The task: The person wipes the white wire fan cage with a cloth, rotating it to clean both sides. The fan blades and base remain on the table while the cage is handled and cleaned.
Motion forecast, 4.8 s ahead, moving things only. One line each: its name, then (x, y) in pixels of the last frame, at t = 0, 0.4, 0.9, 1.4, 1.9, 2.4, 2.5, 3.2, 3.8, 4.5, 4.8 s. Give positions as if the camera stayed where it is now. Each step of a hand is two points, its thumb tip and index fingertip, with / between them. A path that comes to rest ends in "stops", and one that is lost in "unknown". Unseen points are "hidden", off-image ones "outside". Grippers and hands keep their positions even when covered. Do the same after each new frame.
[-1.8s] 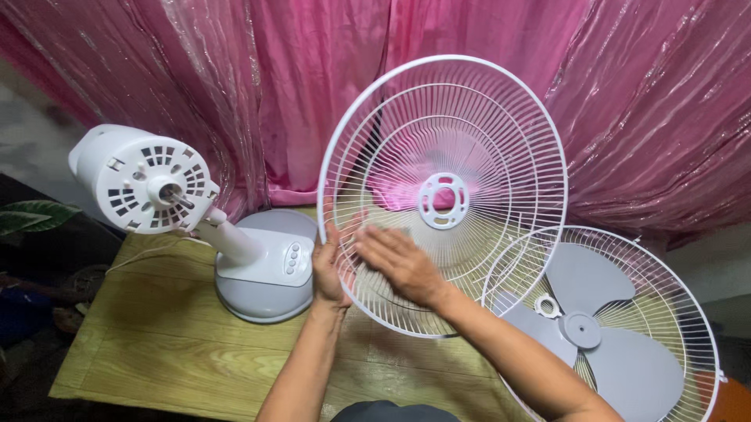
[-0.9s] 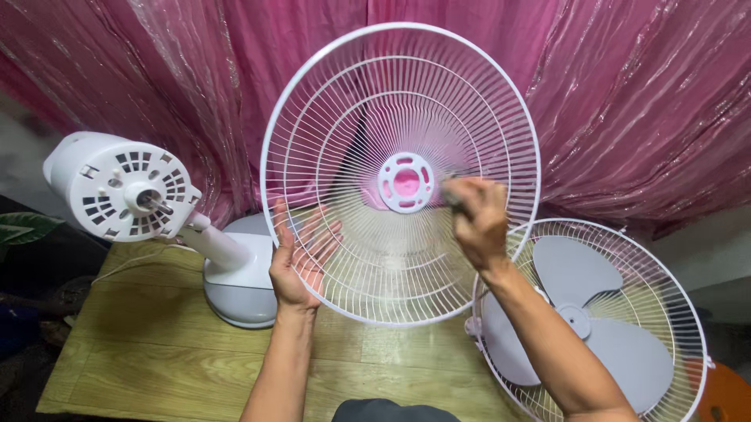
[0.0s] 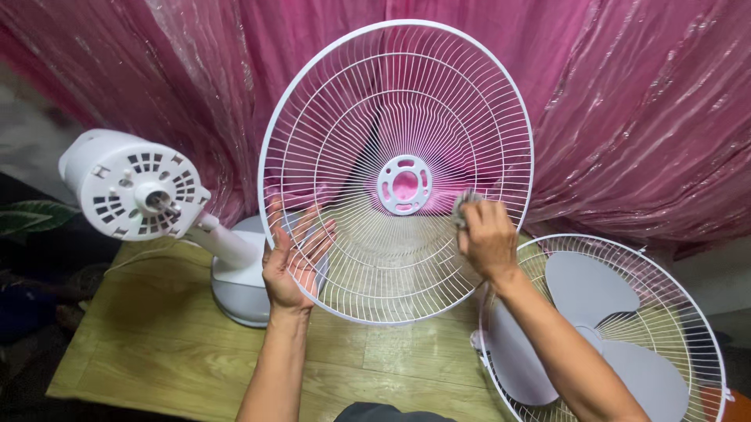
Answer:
white wire fan cage with open hub: (404, 184) (421, 194) (394, 177) (395, 186) (447, 288) (441, 270) (440, 267) (442, 263) (449, 265) stops
gray-green cloth: (466, 206) (339, 231) (429, 274) (508, 220) (476, 172) (372, 191) (436, 138) (388, 186) (474, 161) (405, 178) (457, 160)
left hand: (275, 230)/(280, 201) (305, 238)/(306, 211) (277, 232)/(274, 204) (286, 241)/(278, 217) (347, 229)/(356, 202) (353, 251)/(358, 224) (339, 254)/(342, 219) (351, 256)/(355, 219) (334, 273)/(333, 230) (341, 245)/(354, 196) (341, 274)/(352, 213)
right hand: (461, 224)/(464, 209) (335, 268)/(328, 244) (441, 276)/(435, 254) (513, 206)/(515, 197) (464, 154)/(491, 157) (374, 180)/(380, 167) (454, 119)/(449, 114) (400, 155)/(395, 141) (500, 90)/(499, 127) (396, 120)/(405, 129) (476, 85)/(478, 120)

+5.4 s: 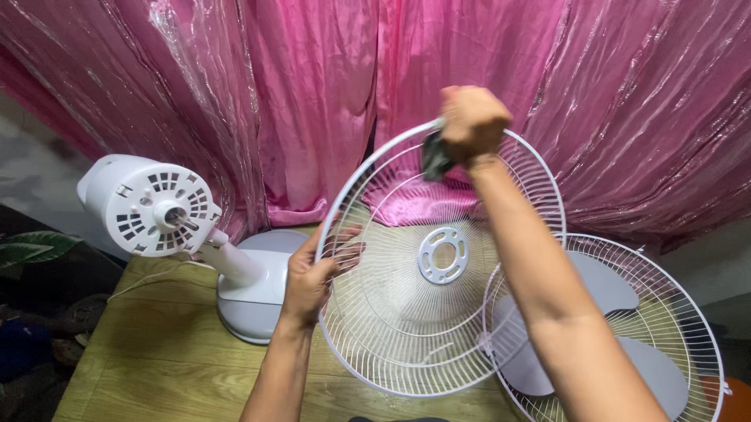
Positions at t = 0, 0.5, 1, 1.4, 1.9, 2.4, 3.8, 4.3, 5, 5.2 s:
white wire fan cage with open hub: (442, 256) (445, 259) (428, 255) (408, 213) (410, 200) (461, 247) (453, 226) (436, 230) (402, 179) (417, 223)
gray-green cloth: (437, 154) (461, 163) (483, 172) (483, 230) (489, 230) (490, 146) (364, 216) (499, 137) (534, 115) (501, 111)
left hand: (336, 264)/(339, 214) (343, 269)/(344, 226) (318, 282)/(307, 229) (309, 265)/(287, 213) (313, 253)/(290, 204) (345, 250)/(348, 224) (348, 240)/(343, 210) (324, 252)/(311, 214) (291, 230)/(293, 207) (291, 218)/(300, 189)
right hand: (451, 93)/(450, 102) (360, 156)/(371, 157) (507, 118)/(506, 134) (494, 248)/(496, 219) (490, 241)/(494, 231) (469, 156)/(489, 125) (362, 242)/(350, 220) (509, 126)/(514, 105) (556, 89)/(554, 90) (516, 85)/(509, 83)

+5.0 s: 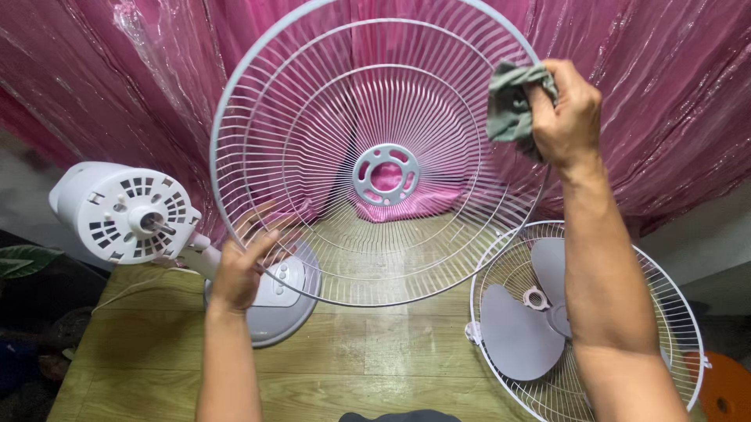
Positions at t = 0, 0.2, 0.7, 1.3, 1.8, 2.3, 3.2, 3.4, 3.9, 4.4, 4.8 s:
white wire fan cage with open hub: (386, 175) (401, 218) (422, 243) (404, 230) (423, 212) (434, 213) (415, 194) (416, 193) (415, 201) (416, 203) (429, 212)
gray-green cloth: (515, 105) (481, 103) (364, 173) (492, 190) (492, 121) (356, 189) (398, 230) (424, 157) (380, 265) (405, 245) (406, 178)
left hand: (276, 231)/(278, 207) (274, 218)/(284, 189) (332, 222)/(343, 173) (299, 249)/(289, 203) (294, 242)/(312, 213) (310, 247)/(327, 221) (303, 242)/(314, 217) (303, 251)/(315, 225) (300, 244)/(313, 220) (305, 250)/(316, 227) (323, 259)/(331, 233)
right hand: (535, 79)/(533, 81) (494, 76)/(487, 74) (361, 158)/(353, 143) (501, 173)/(504, 163) (500, 119)/(503, 92) (340, 233)/(335, 184) (354, 257)/(352, 227) (376, 178)/(379, 141) (354, 293)/(334, 266) (365, 293)/(372, 240) (418, 164)/(405, 156)

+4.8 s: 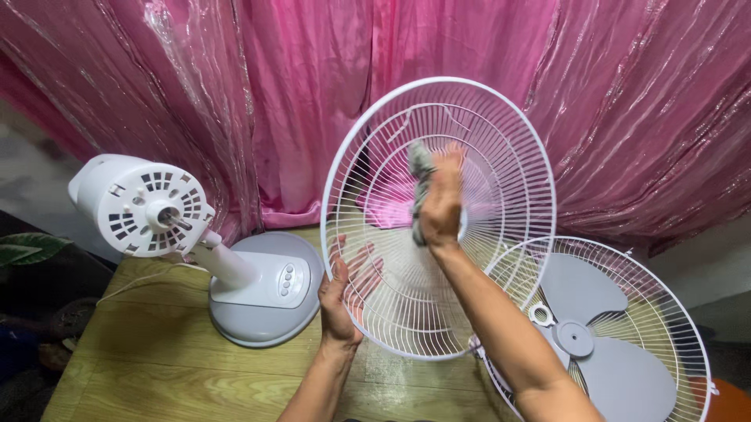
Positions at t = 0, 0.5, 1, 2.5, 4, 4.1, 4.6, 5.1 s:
white wire fan cage with open hub: (442, 220) (431, 213) (441, 229) (396, 193) (400, 204) (399, 206) (398, 209) (389, 210)
gray-green cloth: (420, 185) (366, 203) (400, 151) (382, 277) (525, 215) (532, 211) (526, 214) (521, 226)
left hand: (336, 261)/(344, 236) (330, 258)/(335, 230) (340, 268)/(346, 242) (297, 255)/(299, 233) (280, 255)/(298, 237) (280, 256)/(298, 238) (279, 260)/(297, 242) (271, 262)/(289, 243)
right hand: (434, 172)/(421, 164) (378, 221)/(384, 189) (392, 168)/(408, 136) (382, 294)/(386, 289) (537, 205)/(536, 202) (547, 203)/(541, 199) (535, 197)/(538, 199) (528, 208)/(527, 205)

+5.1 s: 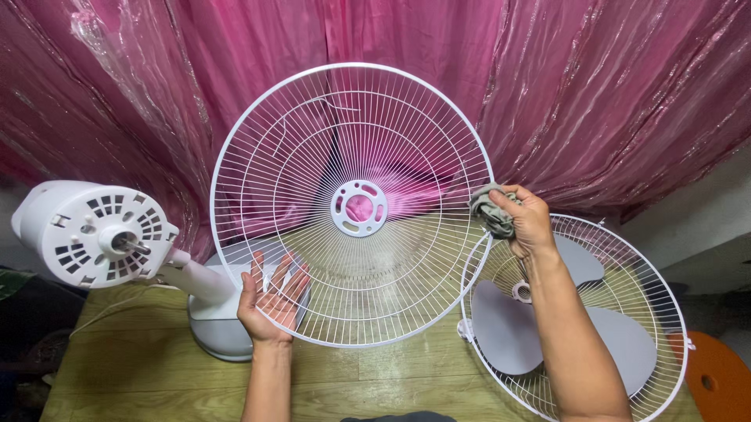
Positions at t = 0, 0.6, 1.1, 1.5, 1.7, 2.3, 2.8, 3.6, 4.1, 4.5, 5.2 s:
white wire fan cage with open hub: (359, 207) (381, 218) (412, 274) (404, 276) (390, 243) (394, 220) (410, 225) (383, 205) (380, 199) (387, 204) (379, 202)
gray-green cloth: (492, 210) (500, 173) (386, 181) (339, 180) (461, 129) (498, 145) (343, 185) (444, 231) (400, 264) (413, 239) (444, 243)
left hand: (241, 273)/(260, 251) (274, 243)/(229, 223) (323, 247)/(320, 223) (303, 256)/(307, 231) (260, 249)/(263, 225) (261, 263)/(282, 230) (295, 257)/(318, 231) (267, 249)/(278, 222) (273, 258)/(282, 233) (276, 263)/(283, 235) (263, 266)/(273, 234)
right hand: (496, 192)/(495, 189) (499, 163)/(502, 155) (370, 176)/(400, 171) (333, 179)/(357, 169) (478, 116)/(479, 133) (503, 139)/(512, 126) (328, 209)/(321, 207) (468, 180)/(446, 180) (393, 260)/(411, 221) (415, 227)/(432, 194) (438, 250)/(448, 219)

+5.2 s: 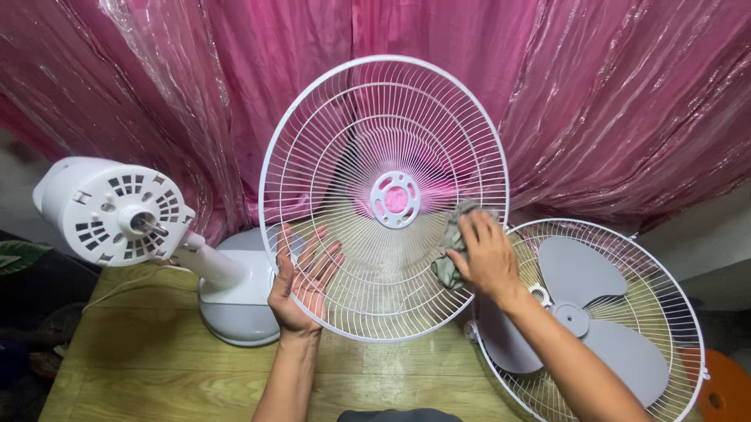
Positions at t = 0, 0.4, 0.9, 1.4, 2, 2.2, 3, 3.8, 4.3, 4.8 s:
white wire fan cage with open hub: (395, 199) (389, 199) (408, 199) (413, 205) (405, 208) (400, 208) (417, 209) (417, 204) (410, 202) (406, 201)
gray-green cloth: (458, 244) (401, 305) (316, 246) (333, 235) (328, 267) (345, 252) (348, 281) (338, 270) (355, 255) (360, 256)
left hand: (279, 259)/(288, 227) (280, 258)/(285, 227) (297, 258)/(311, 228) (310, 251)/(311, 217) (308, 246)/(317, 223) (305, 248)/(312, 219) (317, 245)/(320, 213) (312, 251)/(314, 218) (300, 253)/(302, 221) (300, 250)/(303, 219)
right hand: (452, 251)/(463, 219) (411, 304)/(406, 295) (322, 276)/(314, 248) (340, 270)/(329, 246) (333, 283)/(324, 269) (348, 267)/(337, 254) (336, 270)/(328, 262) (343, 287)/(333, 259) (361, 256)/(362, 244) (362, 269)/(356, 262)

